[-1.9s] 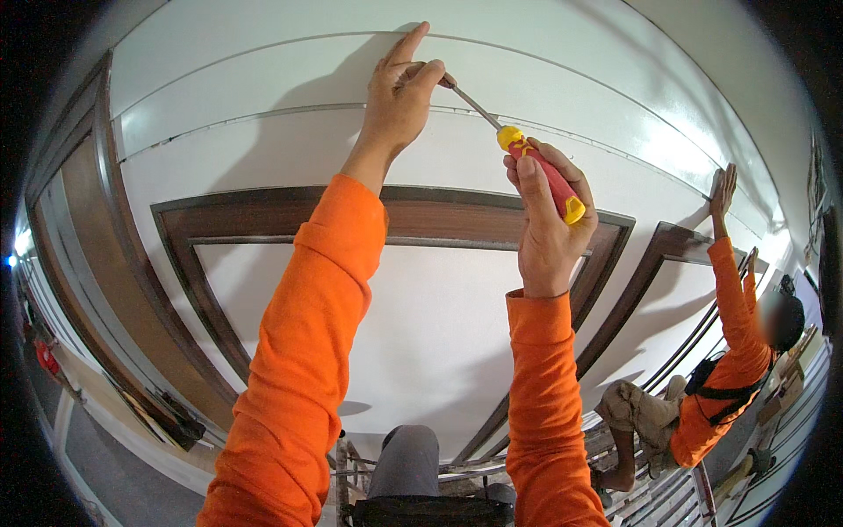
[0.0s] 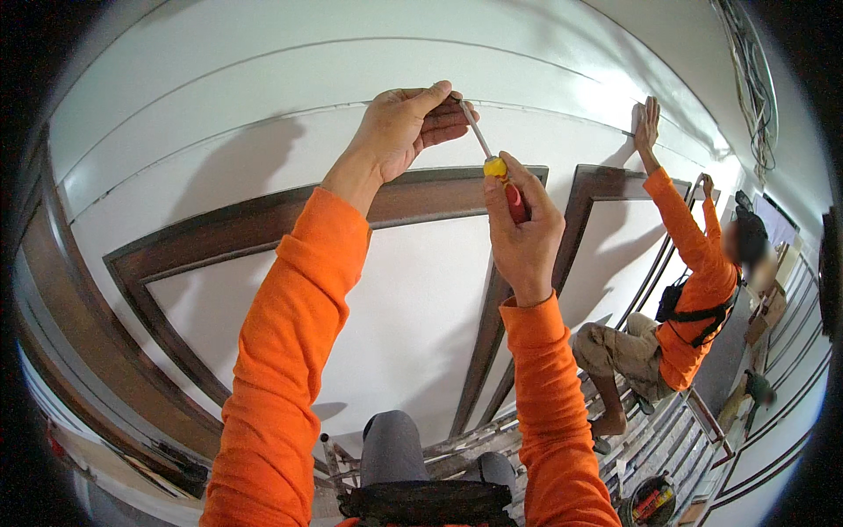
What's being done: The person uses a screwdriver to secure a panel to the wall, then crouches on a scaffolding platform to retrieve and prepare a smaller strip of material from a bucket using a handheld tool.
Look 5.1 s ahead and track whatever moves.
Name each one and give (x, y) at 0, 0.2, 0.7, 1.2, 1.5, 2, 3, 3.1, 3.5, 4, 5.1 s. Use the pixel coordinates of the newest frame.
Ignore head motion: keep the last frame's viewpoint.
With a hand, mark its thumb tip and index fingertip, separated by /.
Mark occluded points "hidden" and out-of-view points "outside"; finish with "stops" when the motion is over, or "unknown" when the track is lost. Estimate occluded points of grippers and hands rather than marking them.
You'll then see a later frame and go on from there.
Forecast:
red and yellow screwdriver: (499, 175) (509, 182) (506, 170) (488, 123) (480, 121) (475, 112) (478, 98) (476, 101) (478, 102) (465, 107) (467, 104)
small black screw: (456, 96) (444, 96) (447, 119) (445, 102) (442, 102) (453, 101) (457, 101) (459, 99) (458, 100) (460, 99) (449, 102)
left hand: (446, 82)/(459, 98) (452, 90)/(463, 106) (454, 118)/(464, 127) (440, 98)/(455, 101) (438, 96)/(457, 94) (451, 103)/(462, 93) (449, 104)/(465, 91) (448, 100)/(464, 88) (448, 98)/(459, 88) (451, 93)/(466, 87) (444, 94)/(459, 90)
right hand: (492, 183)/(505, 158) (503, 189)/(517, 161) (511, 176)/(519, 166) (499, 129)/(502, 126) (490, 127)/(494, 120) (482, 115)/(489, 111) (501, 99)/(497, 82) (495, 103)/(498, 92) (498, 107)/(502, 94) (487, 113)/(485, 94) (495, 113)/(498, 95)

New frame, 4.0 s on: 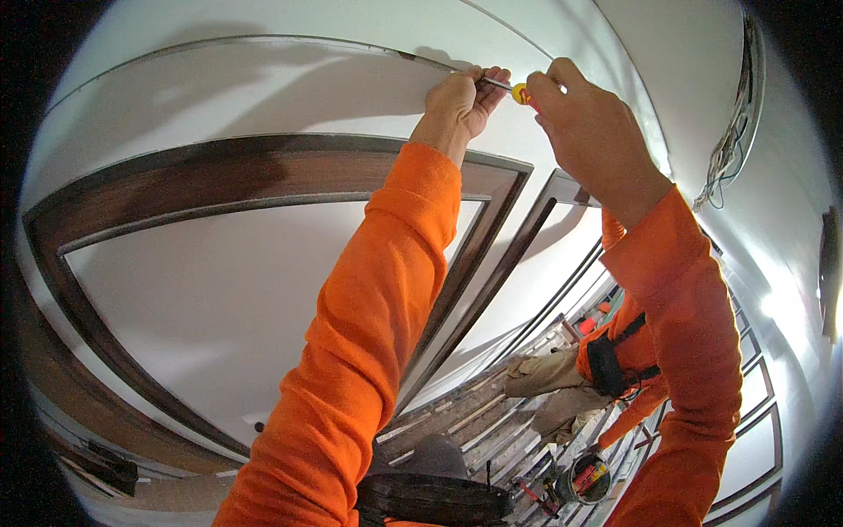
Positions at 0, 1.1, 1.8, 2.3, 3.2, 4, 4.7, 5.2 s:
small black screw: (479, 78) (469, 77) stops
left hand: (472, 70)/(490, 68) (466, 68)/(484, 69) (470, 69)/(484, 73) (478, 79)/(487, 59) (480, 77)/(470, 67) stops
right hand: (543, 108)/(548, 89) (543, 109)/(549, 92) (538, 100)/(543, 88) (532, 97)/(536, 82) (546, 102)/(561, 104) (538, 89)/(559, 86) (536, 101)/(538, 86) (537, 100)/(545, 85)

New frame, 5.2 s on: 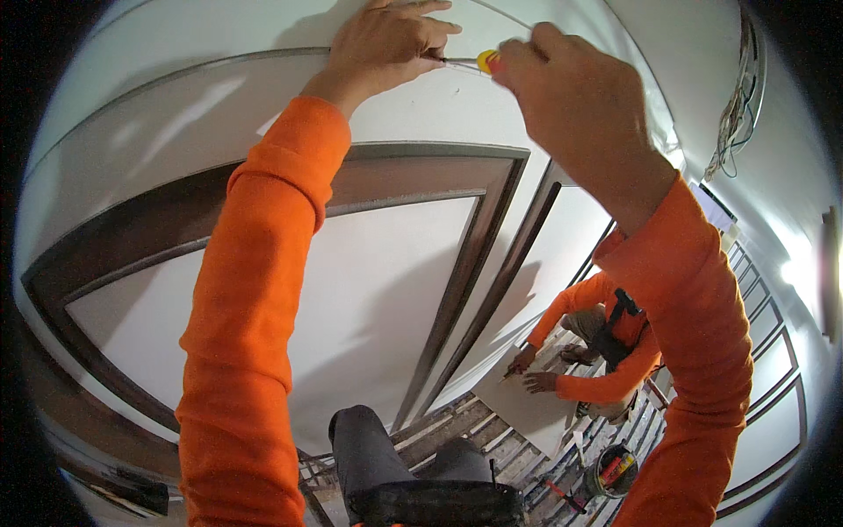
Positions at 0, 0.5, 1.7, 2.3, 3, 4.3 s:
left hand: (445, 58)/(431, 50) (445, 58)/(437, 46) (445, 62)/(435, 46) (445, 62)/(434, 46) (446, 62)/(437, 46) (438, 66)/(450, 40)
right hand: (511, 81)/(518, 62) (532, 89)/(543, 72) (523, 83)/(533, 67) (500, 76)/(522, 60) (501, 75)/(529, 68) (491, 71)/(512, 62)

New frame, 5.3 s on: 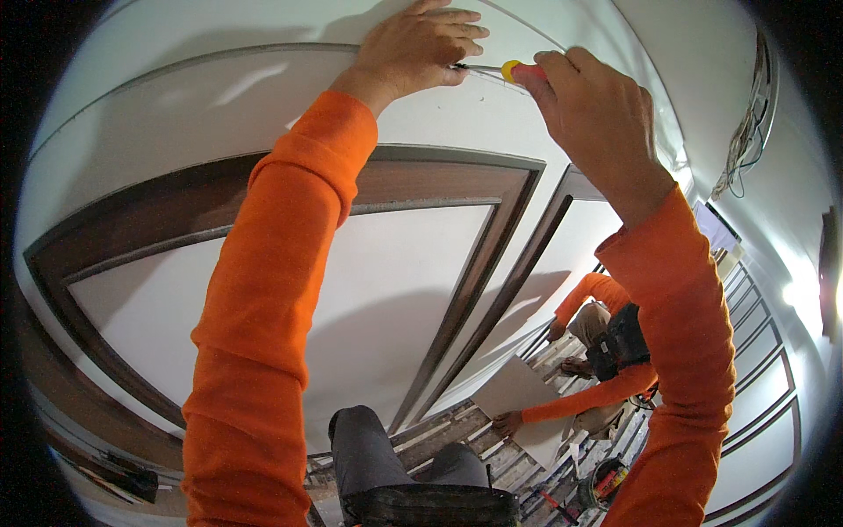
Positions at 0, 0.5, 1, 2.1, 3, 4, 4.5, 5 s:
red and yellow screwdriver: (516, 72) (518, 78) (518, 75) (507, 79) (535, 259) hidden hidden hidden
left hand: (463, 70)/(476, 44) (462, 71)/(477, 42) (463, 71)/(476, 44) (457, 74)/(473, 45) (451, 71)/(464, 48) outside outside outside
right hand: (533, 83)/(553, 73) (542, 87)/(560, 78) (530, 77)/(545, 76) (527, 87)/(529, 77) (552, 275)/(547, 258) (454, 440)/(453, 440) (566, 336)/(565, 335) (474, 328)/(474, 326)

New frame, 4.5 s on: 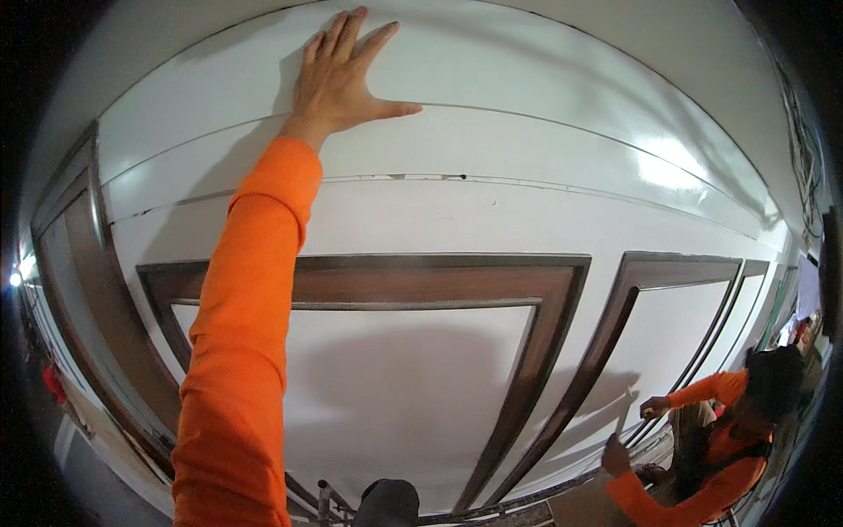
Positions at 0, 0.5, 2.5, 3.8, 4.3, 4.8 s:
left hand: (413, 103)/(391, 19) (362, 110)/(342, 36) (327, 89)/(300, 36) unknown
right hand: (618, 433)/(620, 432) (521, 416)/(525, 416) outside outside outside outside

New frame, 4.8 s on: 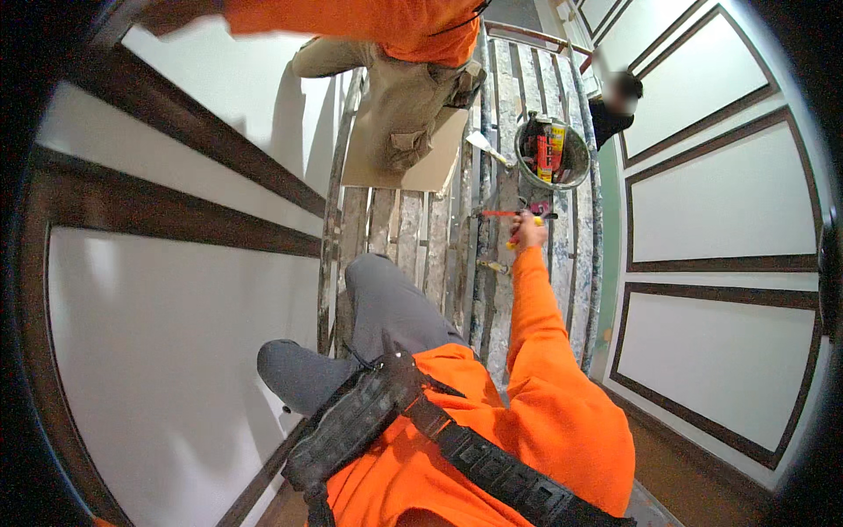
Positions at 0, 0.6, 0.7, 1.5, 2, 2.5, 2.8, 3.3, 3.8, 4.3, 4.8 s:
red and yellow screwdriver: (523, 232) (534, 210) (540, 204) (553, 361) (580, 353) (530, 320) (537, 330) (542, 329) (535, 331) (568, 349) hidden
dark tool bucket: (552, 154) (554, 160) (558, 155) (544, 293) (541, 314) stops
pair of sealant tubes: (549, 152) (549, 152) (549, 152) (549, 152) (549, 152) (522, 314) (526, 320) (533, 319) (527, 322) (561, 338) (521, 243)
right hand: (525, 209)/(523, 212) (552, 184)/(544, 196) (555, 182)/(549, 189) (554, 339)/(554, 344) (576, 337)/(583, 341) (521, 335)/(541, 306) (525, 344)/(541, 311) (530, 342)/(541, 313) (529, 323)/(541, 315) (545, 349)/(566, 322) (540, 262)/(545, 237)

